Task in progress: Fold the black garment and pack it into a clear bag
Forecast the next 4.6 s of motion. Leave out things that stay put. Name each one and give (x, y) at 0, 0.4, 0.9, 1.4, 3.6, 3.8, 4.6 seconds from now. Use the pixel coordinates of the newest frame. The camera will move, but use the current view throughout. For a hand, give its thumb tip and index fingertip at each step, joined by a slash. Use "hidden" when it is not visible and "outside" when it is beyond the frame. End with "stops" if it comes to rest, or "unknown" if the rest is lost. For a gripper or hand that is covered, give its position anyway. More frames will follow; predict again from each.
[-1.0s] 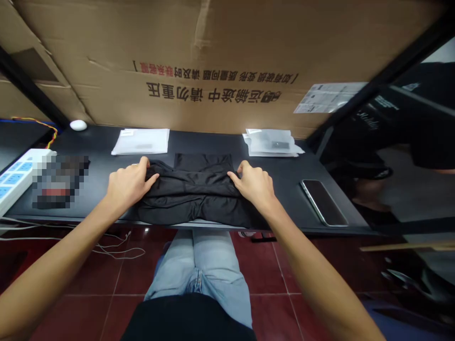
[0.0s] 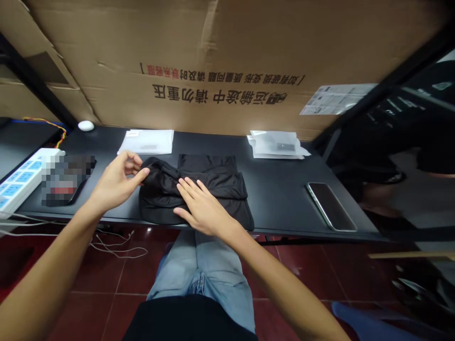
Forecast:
black garment: (192, 186) (207, 182) (201, 185) (198, 183) (204, 190) (201, 191) (216, 188)
left hand: (150, 170)/(141, 165) (204, 186)/(198, 182) (192, 192)/(189, 180) (189, 188)/(176, 189) (205, 175)/(201, 178) (200, 175)/(197, 177) (147, 153)/(144, 148)
right hand: (174, 211)/(174, 185) (210, 198)/(197, 193) (210, 201)/(200, 190) (206, 200)/(199, 189) (225, 195)/(202, 174) (220, 198)/(198, 176) (231, 194)/(207, 179)

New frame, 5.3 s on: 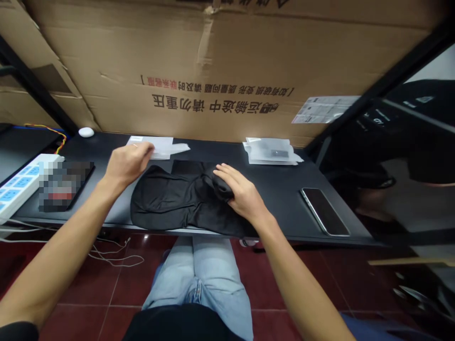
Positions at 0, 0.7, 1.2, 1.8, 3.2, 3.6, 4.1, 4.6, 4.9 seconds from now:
black garment: (222, 187) (202, 210) (200, 202) (202, 189) (203, 196) hidden hidden hidden hidden
frosted clear plastic bag: (159, 148) (202, 172) (202, 173) (202, 169) (201, 180) (203, 182) (205, 182) (202, 181) (197, 180)
left hand: (150, 151)/(150, 149) (187, 179)/(191, 181) (190, 181)/(195, 179) (193, 180)/(193, 183) (183, 188)/(173, 201) (181, 193)/(174, 203) (187, 194)/(175, 200) (186, 188)/(172, 198) (182, 184)/(168, 197)
right hand: (234, 192)/(213, 171) (205, 208)/(190, 201) (208, 198)/(190, 192) (211, 191)/(205, 169) (203, 183)/(195, 167) (194, 192)/(190, 174) (183, 200)/(185, 197) (187, 196)/(191, 199) (190, 197)/(192, 198)

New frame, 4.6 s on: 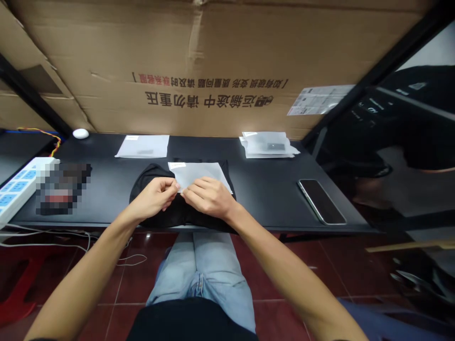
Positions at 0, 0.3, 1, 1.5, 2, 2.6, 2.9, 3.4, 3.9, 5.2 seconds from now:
black garment: (184, 212) (184, 212) (184, 212) (184, 212) (184, 212) (184, 212) (184, 212) (184, 212) (184, 212) (188, 194)
frosted clear plastic bag: (199, 177) (194, 176) (193, 177) (188, 175) (189, 177) (262, 124) (267, 135) stops
left hand: (184, 185)/(170, 195) (179, 181)/(166, 194) (176, 181)/(162, 193) (163, 176)/(152, 190) (165, 174)/(154, 189) (187, 201)/(193, 188) (187, 201)/(192, 186) (187, 200)/(192, 186) (183, 182)/(185, 164) (173, 171)/(179, 167)
right hand: (185, 193)/(189, 196) (188, 193)/(190, 195) (201, 192)/(199, 194) (223, 189)/(218, 189) (203, 197)/(201, 172) (279, 132)/(271, 112) (281, 140)/(269, 125) (258, 152)/(261, 135) (235, 155)/(234, 146) (234, 174)/(229, 172)

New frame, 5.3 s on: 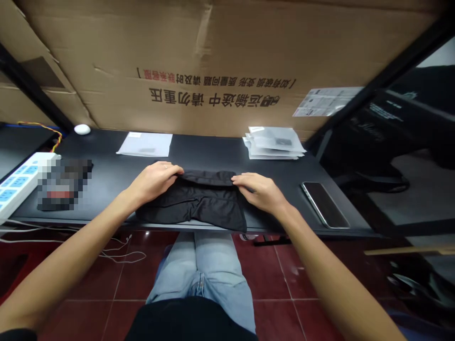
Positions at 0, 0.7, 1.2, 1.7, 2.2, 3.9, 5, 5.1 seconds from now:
black garment: (195, 197) (201, 200) (199, 201) (195, 204) (197, 194) (181, 186) (196, 185) (195, 186)
left hand: (175, 175)/(183, 174) (182, 190)/(190, 173) (176, 225)/(187, 187) (147, 226)/(176, 208) (159, 178)/(156, 181) (137, 172)/(123, 168) (168, 187)/(159, 187) (171, 190)/(159, 192)
right hand: (238, 185)/(230, 184) (220, 200)/(216, 173) (234, 237)/(222, 192) (246, 222)/(226, 207) (235, 184)/(248, 199) (158, 217)/(161, 187) (194, 215)/(186, 196) (193, 216)/(186, 197)

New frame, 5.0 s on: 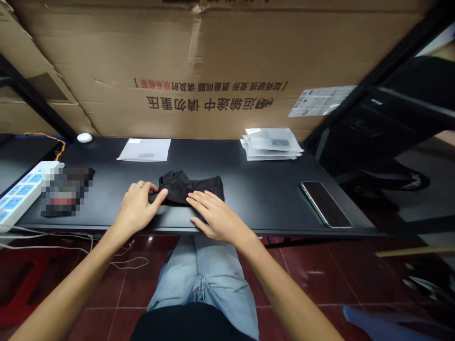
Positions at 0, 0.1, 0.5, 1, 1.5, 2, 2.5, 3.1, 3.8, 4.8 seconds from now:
black garment: (189, 188) (189, 188) (185, 188) (200, 188) (194, 189) (196, 189) (197, 199) (204, 193) (202, 191) (200, 189)
frosted clear plastic bag: (145, 150) (145, 150) (145, 150) (145, 150) (145, 150) (145, 150) (145, 150) (146, 150) (178, 174) (200, 173)
left hand: (166, 191)/(158, 191) (169, 193)/(158, 196) (170, 187)/(157, 179) (189, 196)/(196, 189) (183, 189)/(176, 189) (195, 194)/(188, 191) (193, 186)/(195, 188) (138, 163)/(140, 158) (176, 185)/(181, 179) (183, 185)/(186, 182)
right hand: (192, 218)/(183, 199) (191, 219)/(183, 199) (205, 204)/(200, 191) (214, 199)/(210, 187) (213, 201)/(203, 192) (213, 204)/(202, 199) (201, 199)/(181, 189) (222, 197)/(192, 182) (212, 198)/(194, 184) (215, 192)/(195, 176)

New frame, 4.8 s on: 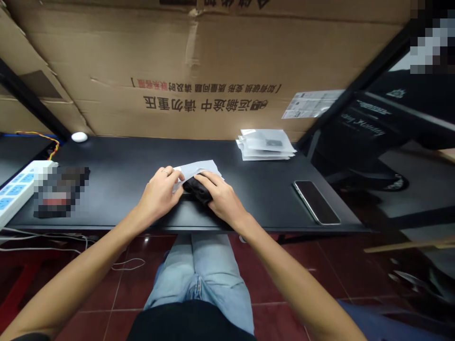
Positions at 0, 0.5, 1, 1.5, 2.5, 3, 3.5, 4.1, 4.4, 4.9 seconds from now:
frosted clear plastic bag: (197, 172) (197, 173) (200, 174) (199, 177) (200, 177) (198, 175) (197, 175) (196, 175) (196, 177) (195, 182)
left hand: (180, 184)/(183, 181) (186, 183)/(188, 183) (187, 184)/(189, 185) (190, 193)/(178, 179) (177, 185)/(165, 193) (176, 182)/(164, 191) (174, 181)/(163, 189) (173, 181)/(163, 190) (172, 182)/(162, 190) (176, 184)/(163, 195)
right hand: (212, 191)/(192, 176) (203, 192)/(194, 173) (207, 188)/(201, 177) (204, 180)/(200, 172) (174, 192)/(178, 191) (175, 185)/(176, 190) (185, 186)/(186, 190) (206, 187)/(210, 195) (224, 191)/(228, 199) (210, 195)/(204, 176)

